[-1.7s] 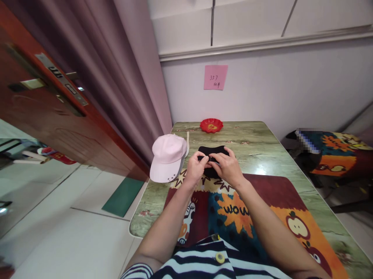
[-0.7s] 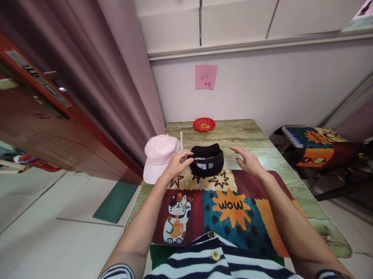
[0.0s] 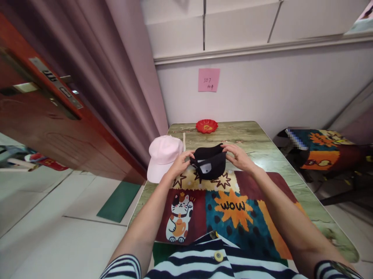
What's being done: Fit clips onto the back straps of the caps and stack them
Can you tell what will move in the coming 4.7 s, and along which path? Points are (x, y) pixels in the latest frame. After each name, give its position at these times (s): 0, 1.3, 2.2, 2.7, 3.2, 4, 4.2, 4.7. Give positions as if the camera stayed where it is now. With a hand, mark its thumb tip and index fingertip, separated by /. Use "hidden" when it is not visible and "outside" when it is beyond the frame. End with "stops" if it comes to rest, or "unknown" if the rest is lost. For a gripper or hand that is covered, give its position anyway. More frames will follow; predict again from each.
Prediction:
black cap: (209, 161) (258, 127) (267, 152) (267, 153) (268, 159) stops
pink cap: (165, 157) (165, 157) (165, 157) (165, 157) (164, 157) (164, 151) (166, 147) (210, 175)
left hand: (193, 161)/(195, 159) (219, 175)/(220, 178) (218, 182)/(220, 183) (218, 184)/(221, 186) (175, 151)/(170, 145) (154, 140)/(150, 137) (152, 137)/(148, 132) (184, 158)/(185, 156)
right hand: (226, 154)/(223, 153) (267, 150)/(268, 145) (275, 168)/(281, 172) (278, 166)/(282, 173) (227, 172)/(230, 179) (229, 172)/(231, 178) (222, 173)/(223, 172) (223, 159)/(213, 159)

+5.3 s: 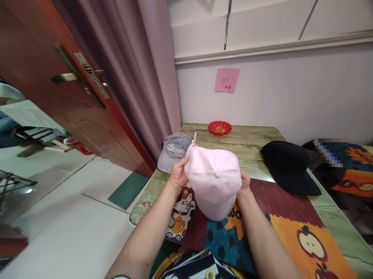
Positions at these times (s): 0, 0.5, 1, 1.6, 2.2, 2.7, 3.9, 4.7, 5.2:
pink cap: (214, 180) (224, 147) (222, 171) (217, 173) (219, 174) stops
left hand: (189, 156)/(195, 151) (203, 133)/(207, 131) (208, 165)/(208, 162) (204, 166)/(210, 165) (216, 169)/(214, 163) (218, 171)/(218, 162) (215, 171)/(215, 163) (216, 172)/(219, 166) (217, 174)/(221, 168)
right hand: (235, 168)/(229, 165) (251, 145)/(248, 138) (235, 167)/(236, 170) (222, 164)/(219, 162) (224, 162)/(223, 166) (221, 163)/(222, 169) (221, 164)/(221, 170) (220, 169)/(221, 175) (221, 170)/(221, 176)

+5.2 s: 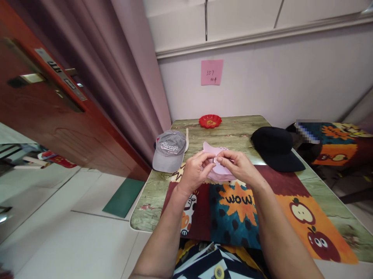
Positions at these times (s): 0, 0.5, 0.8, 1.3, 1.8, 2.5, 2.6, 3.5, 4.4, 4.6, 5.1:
left hand: (214, 164)/(217, 158) (213, 163)/(215, 157) (212, 162)/(213, 156) (211, 157)/(210, 161) (203, 161)/(202, 163) (210, 161)/(210, 156) (212, 167)/(218, 157) (225, 164)/(219, 162) (224, 165)/(224, 157) (223, 164)/(224, 157) (222, 164)/(227, 161)
right hand: (217, 159)/(219, 166) (216, 157)/(217, 160) (213, 164)/(212, 154) (213, 162)/(211, 156) (217, 164)/(216, 158) (221, 165)/(215, 158) (220, 163)/(218, 160) (224, 157)/(225, 160) (226, 157)/(229, 161) (226, 158)/(229, 162) (224, 162)/(228, 165)

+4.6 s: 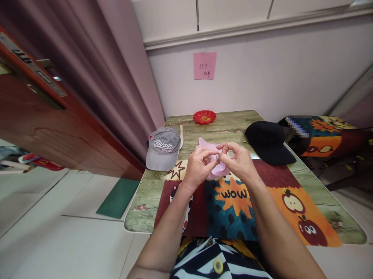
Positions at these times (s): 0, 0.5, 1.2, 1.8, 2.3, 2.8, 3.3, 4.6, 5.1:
left hand: (217, 161)/(219, 154) (217, 162)/(221, 157) (216, 161)/(219, 154) (217, 159)/(219, 155) (217, 164)/(221, 159) (217, 163)/(221, 159) (217, 161)/(214, 155) (219, 155)/(212, 158) (216, 157)/(212, 154)

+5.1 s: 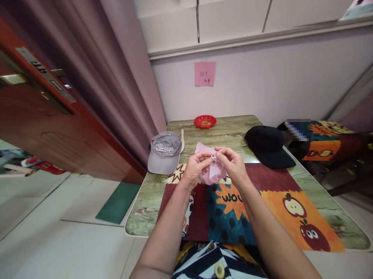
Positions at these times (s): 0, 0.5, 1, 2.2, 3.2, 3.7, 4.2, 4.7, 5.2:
right hand: (216, 154)/(217, 158) (216, 154)/(219, 159) (216, 157)/(219, 162) (217, 162)/(220, 166) (215, 160)/(217, 163) (216, 164)/(219, 166) (217, 164)/(219, 167) (216, 158)/(219, 161) (218, 159)/(219, 162)

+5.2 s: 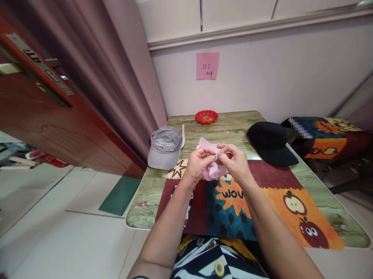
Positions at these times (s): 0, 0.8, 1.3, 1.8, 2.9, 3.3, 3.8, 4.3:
left hand: (219, 157)/(215, 155) (220, 157)/(212, 156) (210, 156)/(214, 156) (215, 158)/(213, 159) (218, 159)/(213, 160) (215, 159)/(211, 159) (209, 161)/(208, 160) (212, 159)/(210, 158)
right hand: (218, 155)/(220, 158) (216, 158)/(218, 160) (213, 155)/(216, 158) (214, 157)/(216, 159) (215, 156)/(217, 160) (215, 157)/(214, 159) (212, 160)/(211, 161) (213, 157)/(213, 160)

